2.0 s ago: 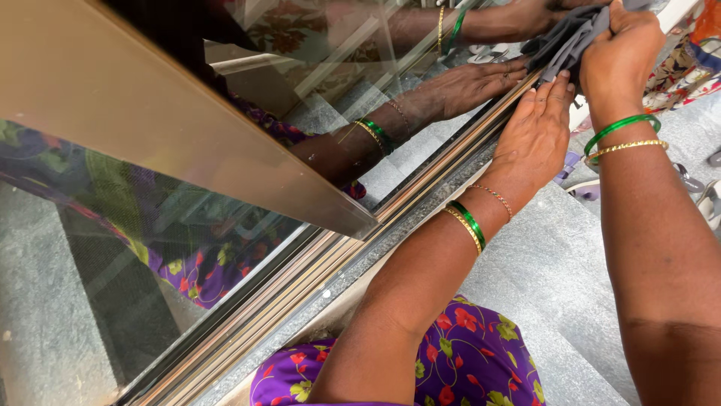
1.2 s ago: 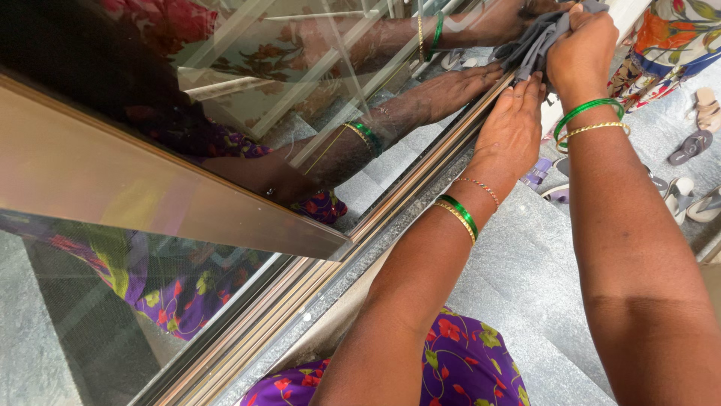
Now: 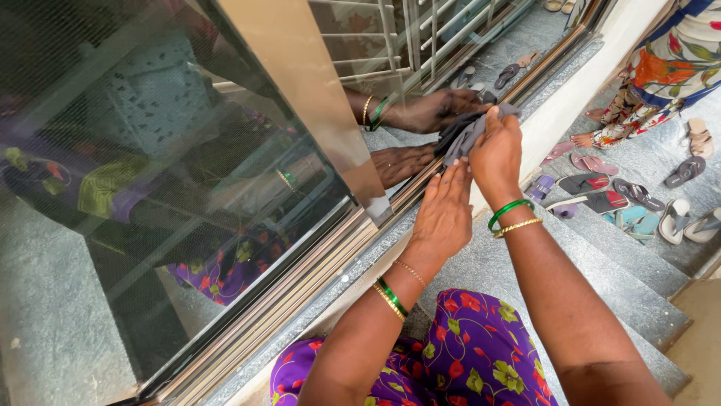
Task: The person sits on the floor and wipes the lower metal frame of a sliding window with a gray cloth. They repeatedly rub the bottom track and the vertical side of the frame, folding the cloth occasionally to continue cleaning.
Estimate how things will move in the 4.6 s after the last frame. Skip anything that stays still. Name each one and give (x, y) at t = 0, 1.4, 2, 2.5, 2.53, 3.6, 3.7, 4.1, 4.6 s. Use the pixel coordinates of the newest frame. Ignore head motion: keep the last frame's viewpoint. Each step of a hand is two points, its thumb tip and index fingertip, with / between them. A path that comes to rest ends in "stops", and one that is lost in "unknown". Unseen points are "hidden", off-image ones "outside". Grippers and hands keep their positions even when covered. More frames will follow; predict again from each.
gray cloth: (471, 135) (388, 219) (406, 204) (440, 169) (441, 167) (533, 79) (542, 72) (556, 55) (537, 81)
left hand: (469, 206)/(464, 169) (392, 280)/(387, 244) (409, 267)/(405, 230) (438, 236)/(437, 196) (437, 233)/(438, 195) (431, 230)/(444, 194) (431, 229)/(445, 194) (430, 226)/(446, 194) (434, 228)/(452, 192)
right hand: (485, 122)/(485, 119) (403, 221)/(402, 191) (419, 202)/(419, 188) (455, 164)/(454, 152) (458, 161)/(456, 150) (557, 69)/(551, 61) (560, 64)/(554, 56) (558, 50)/(556, 41) (552, 87)/(550, 79)

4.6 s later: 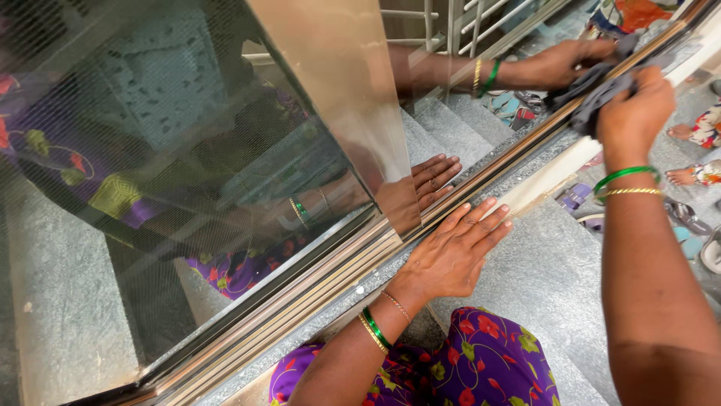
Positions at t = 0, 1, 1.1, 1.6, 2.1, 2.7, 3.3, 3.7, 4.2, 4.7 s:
gray cloth: (614, 94) (481, 203) (469, 211) (417, 256) (380, 285) (321, 326) (255, 370) (215, 399) outside outside
left hand: (480, 259)/(508, 222) (461, 271)/(482, 234) (450, 279)/(468, 239) (410, 322)/(416, 277) (395, 354)/(375, 308) (349, 384)/(317, 342) outside/(252, 382) outside outside outside
right hand: (632, 102)/(632, 93) (496, 203)/(498, 187) (484, 211)/(486, 197) (430, 257)/(430, 244) (390, 292)/(388, 275) (332, 336)/(331, 314) (263, 385)/(262, 361) outside/(224, 390) outside outside

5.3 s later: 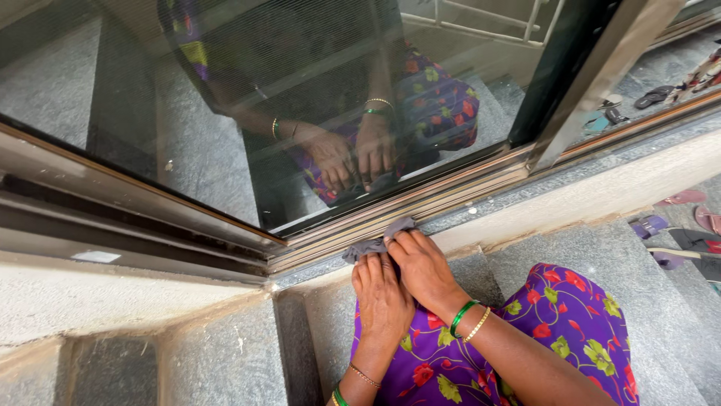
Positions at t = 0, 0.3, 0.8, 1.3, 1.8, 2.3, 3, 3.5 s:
gray cloth: (376, 244) (424, 227) (514, 201) (567, 176) (632, 140) (630, 136) (589, 139) (663, 84)
left hand: (402, 279)/(380, 247) (443, 271)/(418, 234) (514, 247)/(503, 208) (556, 221)/(555, 178) (602, 185)/(624, 145) (591, 188)/(614, 145) (560, 196)/(576, 155) (623, 148)/(637, 109)
right hand: (398, 260)/(388, 239) (442, 237)/(432, 220) (531, 203)/(529, 191) (580, 179)/(582, 164) (645, 147)/(652, 131) (636, 147)/(651, 124) (597, 151)/(611, 131) (663, 100)/(682, 78)

